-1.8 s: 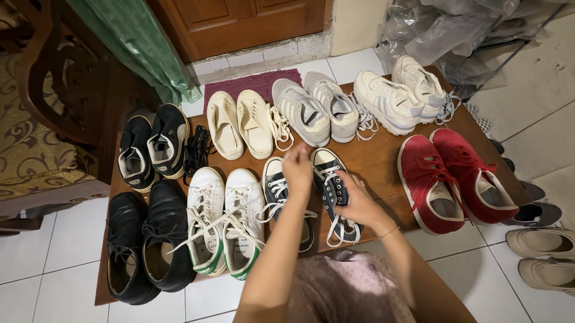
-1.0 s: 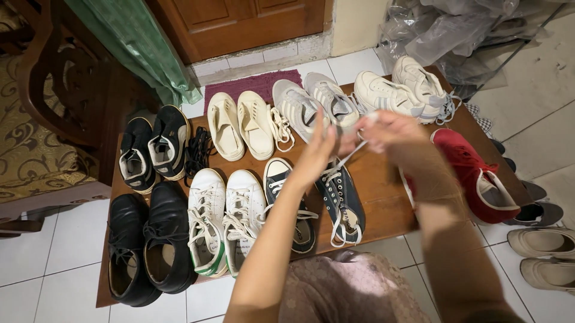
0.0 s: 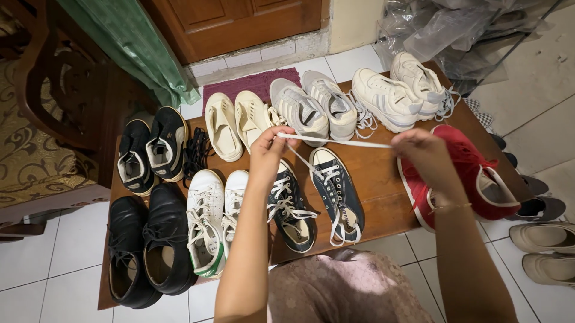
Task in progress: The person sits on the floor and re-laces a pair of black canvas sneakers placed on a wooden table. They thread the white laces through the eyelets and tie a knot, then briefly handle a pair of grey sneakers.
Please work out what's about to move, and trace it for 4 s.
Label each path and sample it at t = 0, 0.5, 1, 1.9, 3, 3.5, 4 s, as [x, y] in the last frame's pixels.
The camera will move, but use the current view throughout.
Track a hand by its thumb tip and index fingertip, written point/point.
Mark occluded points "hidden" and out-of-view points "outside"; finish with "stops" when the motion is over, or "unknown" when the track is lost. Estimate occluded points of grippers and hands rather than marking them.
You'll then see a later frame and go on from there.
black canvas sneaker: [336, 195] [336, 195] [336, 195] [337, 192] [337, 197] [345, 211] [337, 197]
white shoelace: [322, 144] [327, 172] [328, 166] [327, 168] [331, 173] [338, 174] [334, 181]
left hand: [285, 135]/[293, 131] [305, 166]/[293, 174] [308, 159]/[303, 151] [329, 185]/[333, 175] [337, 187]/[336, 184] [352, 198]/[354, 192] [309, 171]/[307, 175]
right hand: [399, 139]/[394, 141] [365, 170]/[368, 170] [347, 170]/[346, 166] [337, 175]/[340, 172] [340, 179]/[342, 175] [343, 193]/[340, 176] [365, 177]/[356, 168]

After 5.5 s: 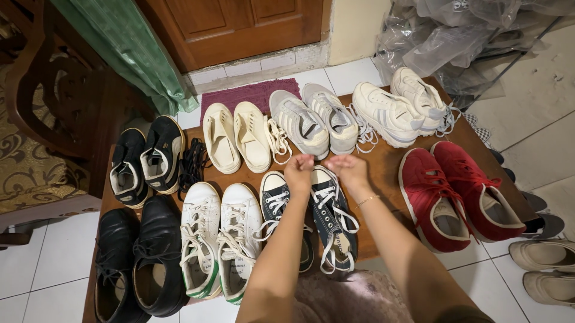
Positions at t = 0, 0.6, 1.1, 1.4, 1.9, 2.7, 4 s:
white shoelace: [325, 196] [329, 204] [355, 214] [364, 220] [330, 202] stops
left hand: [311, 159]/[309, 156] [341, 228]/[321, 211] [348, 242]/[321, 213] [333, 236]/[315, 211] [341, 234]/[322, 214] [336, 226]/[320, 213] [334, 209]/[335, 207]
right hand: [329, 164]/[330, 160] [338, 216]/[340, 216] [398, 198]/[391, 205] [433, 197]/[430, 208] [338, 209]/[341, 204] [340, 198]/[342, 195] [344, 195]/[344, 185]

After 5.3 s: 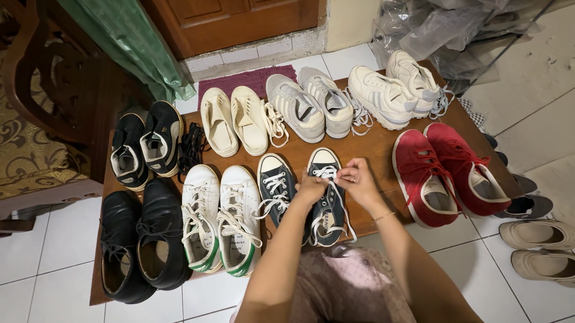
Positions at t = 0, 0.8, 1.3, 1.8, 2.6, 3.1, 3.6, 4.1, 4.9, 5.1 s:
white shoelace: [331, 180] [332, 181] [334, 179] [330, 177] [329, 185] [326, 181] [328, 179] [345, 179] [325, 175] [326, 174]
left hand: [329, 181]/[328, 185] [333, 185]/[307, 170] [326, 192]/[328, 191] [328, 210]/[331, 204] [323, 212]/[314, 192] [318, 196]/[317, 199] [316, 197]/[314, 192] [320, 204]/[320, 181] [277, 110]/[268, 111] [312, 171]/[267, 156]
right hand: [337, 180]/[348, 167] [344, 181]/[350, 161] [342, 187]/[342, 165] [340, 192]/[339, 175] [334, 201]/[333, 185] [335, 200]/[337, 188] [345, 195]/[343, 192] [469, 147]/[451, 147] [376, 172]/[376, 167] [347, 180]/[350, 177]

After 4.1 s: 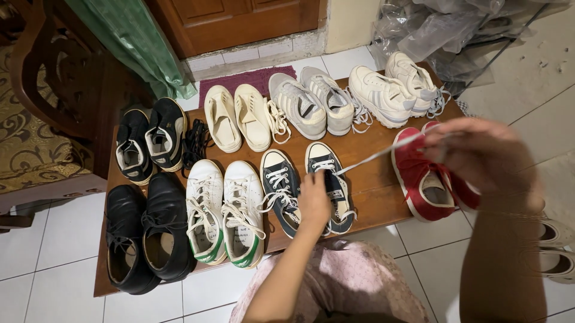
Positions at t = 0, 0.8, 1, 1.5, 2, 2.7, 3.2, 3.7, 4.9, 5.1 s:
white shoelace: [346, 169] [327, 168] [327, 167] [321, 170] [321, 170] [322, 170] [308, 177] [323, 173] [321, 166] [320, 161]
left hand: [321, 197]/[321, 175] [281, 106]/[272, 107] [314, 165]/[270, 150] [318, 189]/[320, 183] [315, 188]/[319, 183] [313, 170]/[315, 174] [177, 140]/[182, 140] [315, 177]/[307, 171] [290, 118]/[294, 121] [256, 57]/[267, 72]
right hand: [460, 137]/[444, 136] [375, 164]/[374, 160] [347, 173]/[350, 170] [327, 180]/[326, 177] [327, 183]/[326, 178] [328, 186]/[325, 177] [338, 189]/[342, 169] [338, 187]/[340, 180] [344, 182]/[343, 179] [343, 180]/[343, 177]

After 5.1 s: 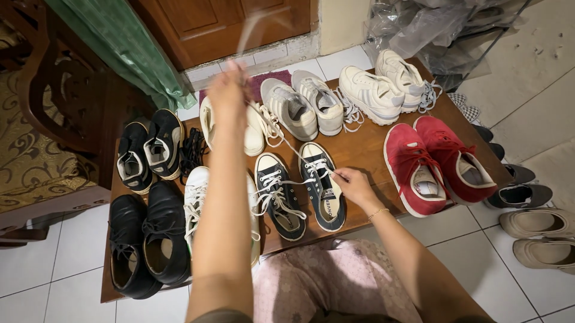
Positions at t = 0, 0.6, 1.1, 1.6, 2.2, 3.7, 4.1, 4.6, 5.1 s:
white shoelace: [304, 159] [318, 166] [319, 167] [323, 171] [319, 166] [316, 168] stops
left hand: [232, 63]/[246, 76] [309, 147]/[313, 158] [336, 182]/[324, 178] [337, 178]/[334, 174] [324, 167]/[325, 174] [326, 176]/[322, 179] [328, 175]/[326, 174] [324, 176]/[322, 175] [317, 175]/[319, 173]

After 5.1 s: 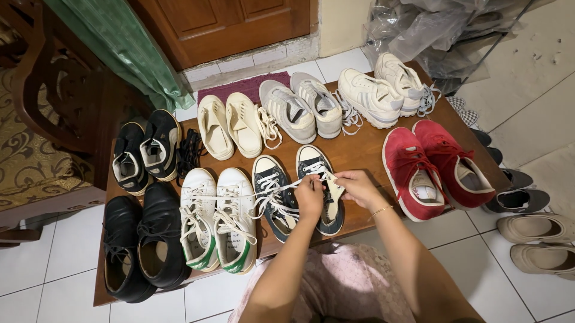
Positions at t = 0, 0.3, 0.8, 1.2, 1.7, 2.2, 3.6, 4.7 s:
white shoelace: [314, 172] [314, 173] [313, 173] [314, 174] [313, 176] [318, 174] [326, 180] [318, 181]
left hand: [317, 180]/[319, 178] [319, 180]/[317, 177] [322, 180]/[318, 179] [328, 180]/[325, 178] [321, 184]/[317, 178] [329, 196]/[310, 176] [317, 195]/[312, 194] [317, 197]/[311, 190]
right hand: [336, 181]/[331, 179] [335, 181]/[330, 180] [334, 182]/[329, 180] [334, 172]/[331, 175] [332, 179]/[327, 176] [342, 172]/[338, 169] [369, 177]/[365, 175] [338, 194]/[334, 188]

